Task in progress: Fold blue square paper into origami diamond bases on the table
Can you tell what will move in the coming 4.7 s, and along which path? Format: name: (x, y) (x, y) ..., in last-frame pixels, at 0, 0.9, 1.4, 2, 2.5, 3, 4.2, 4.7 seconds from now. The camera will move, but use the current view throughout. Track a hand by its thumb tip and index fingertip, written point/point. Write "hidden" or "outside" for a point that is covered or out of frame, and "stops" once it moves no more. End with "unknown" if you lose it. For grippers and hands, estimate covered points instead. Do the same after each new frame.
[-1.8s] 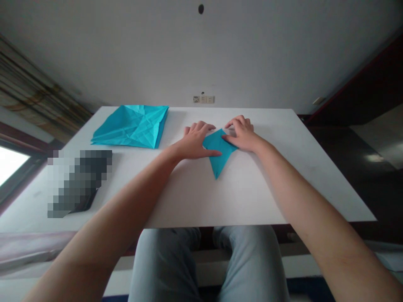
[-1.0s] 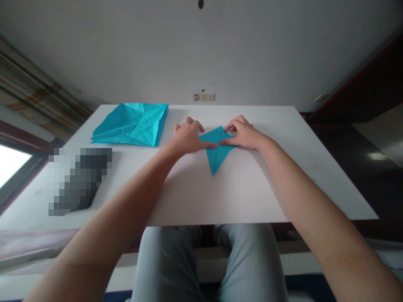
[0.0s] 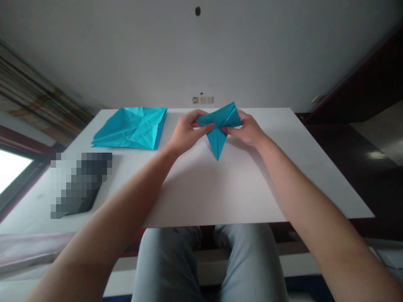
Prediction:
small folded blue origami paper: (219, 128) (214, 143) (216, 143) (217, 139) (217, 141) (212, 139) stops
left hand: (214, 126)/(211, 119) (216, 160)/(218, 137) (208, 151)/(217, 136) (210, 133)/(207, 136) (215, 144)/(211, 142) (215, 147)/(217, 137) (216, 159)/(214, 132) (210, 141)/(197, 135)
right hand: (217, 131)/(221, 123) (222, 144)/(213, 139) (217, 135)/(214, 137) (215, 135)/(217, 138) (222, 121)/(217, 134) (220, 132)/(219, 129) (213, 146)/(212, 138) (214, 146)/(214, 136)

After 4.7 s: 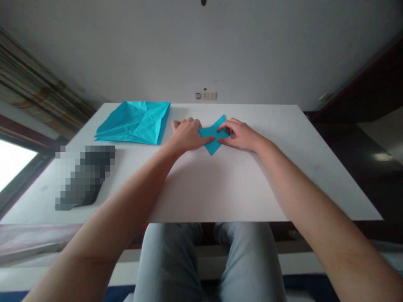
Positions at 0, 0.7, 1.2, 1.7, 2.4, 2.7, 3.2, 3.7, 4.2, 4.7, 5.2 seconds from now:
small folded blue origami paper: (214, 134) (218, 135) (217, 135) (218, 136) (218, 139) (217, 140) (218, 138) (221, 139) (221, 139) (222, 140) (221, 134)
left hand: (213, 138)/(200, 131) (215, 143)/(215, 137) (217, 156)/(213, 134) (216, 141)/(212, 131) (217, 145)/(214, 140) (217, 147)/(216, 137) (213, 140)/(215, 132) (218, 143)/(209, 142) (217, 153)/(212, 143) (216, 140)/(213, 137) (210, 133)/(210, 123)
right hand: (218, 142)/(217, 133) (221, 141)/(220, 130) (218, 140)/(213, 134) (219, 139)/(223, 131) (218, 140)/(222, 139) (219, 145)/(221, 138) (222, 134)/(223, 135) (220, 129)/(231, 139) (221, 144)/(232, 142) (222, 129)/(227, 135) (221, 135)/(223, 130)

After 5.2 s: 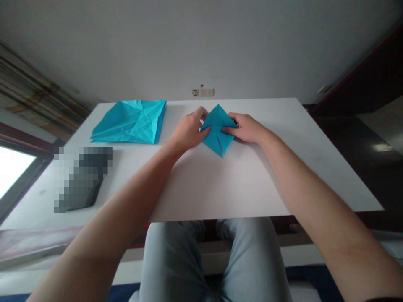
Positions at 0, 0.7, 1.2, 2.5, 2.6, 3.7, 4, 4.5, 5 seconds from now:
small folded blue origami paper: (219, 131) (219, 127) (218, 130) (215, 125) (216, 126) (214, 129) (212, 128) stops
left hand: (208, 129)/(207, 120) (213, 127)/(212, 108) (213, 115)/(212, 112) (213, 134)/(213, 135) (215, 135)/(213, 137) (210, 132)/(213, 128) (207, 128)/(208, 129) (207, 126)/(207, 127) (207, 125)/(204, 123)
right hand: (219, 132)/(221, 127) (227, 110)/(229, 122) (226, 120)/(224, 123) (223, 127)/(220, 101) (222, 127)/(219, 106) (229, 127)/(225, 117) (229, 128)/(225, 122) (225, 128)/(227, 127) (222, 122)/(223, 124)

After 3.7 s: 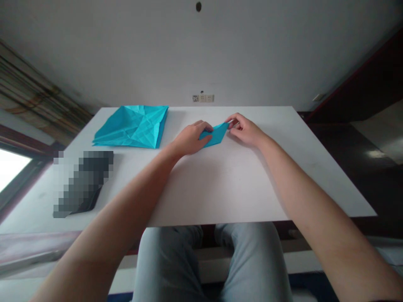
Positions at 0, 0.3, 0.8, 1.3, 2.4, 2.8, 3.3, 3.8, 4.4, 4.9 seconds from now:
small folded blue origami paper: (214, 135) (212, 133) (211, 133) (211, 132) (219, 143) (218, 145) (219, 149) (218, 152) (217, 144) (215, 141)
left hand: (210, 137)/(213, 133) (207, 134)/(208, 135) (207, 131)/(207, 133) (207, 131)/(205, 128) (210, 138)/(209, 127) (216, 148)/(210, 135) (216, 156)/(209, 128) (216, 161)/(211, 131) (217, 126)/(210, 123) (217, 112)/(207, 122)
right hand: (228, 133)/(225, 123) (228, 134)/(225, 128) (224, 134)/(227, 133) (221, 128)/(223, 130) (221, 148)/(215, 128) (219, 153)/(213, 138) (216, 140)/(212, 133) (217, 143)/(216, 130) (218, 139)/(225, 135) (215, 133)/(220, 128)

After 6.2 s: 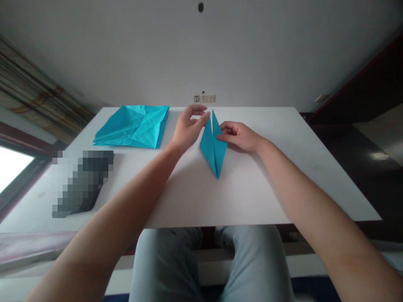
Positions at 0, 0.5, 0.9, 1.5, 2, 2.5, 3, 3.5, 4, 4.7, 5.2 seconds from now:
small folded blue origami paper: (213, 145) (228, 129) (222, 131) (220, 128) (219, 126) (218, 129) (219, 129) (221, 122) (221, 125) (220, 121) (222, 124)
left hand: (207, 113)/(204, 110) (219, 121)/(212, 120) (219, 131)/(218, 129) (217, 137)/(218, 120) (217, 122)/(212, 126) (215, 126)/(213, 124) (219, 137)/(216, 119) (217, 116)/(209, 122) (213, 116)/(214, 115) (215, 113)/(207, 113) (215, 123)/(215, 112)
right hand: (213, 139)/(217, 134) (226, 116)/(234, 113) (221, 121)/(228, 120) (225, 126)/(223, 119) (221, 124)/(226, 123) (222, 125)/(222, 122) (223, 131)/(220, 118) (226, 113)/(231, 120) (227, 111)/(225, 112) (224, 116)/(228, 112) (230, 114)/(223, 114)

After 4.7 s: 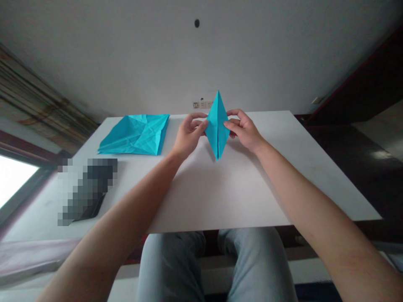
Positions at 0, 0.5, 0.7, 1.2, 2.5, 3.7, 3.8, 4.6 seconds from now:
small folded blue origami paper: (217, 127) (220, 130) (218, 127) (218, 121) (216, 148) (218, 150) stops
left hand: (212, 119)/(206, 120) (213, 129)/(213, 119) (215, 124)/(210, 126) (213, 121)/(201, 120) (212, 143)/(213, 141) (218, 154)/(217, 152) (217, 152)/(217, 151) (216, 150)/(217, 145)
right hand: (221, 122)/(225, 118) (226, 120)/(221, 120) (222, 127)/(219, 122) (222, 121)/(228, 119) (219, 137)/(220, 135) (221, 158)/(222, 150) (219, 154)/(222, 148) (218, 147)/(226, 146)

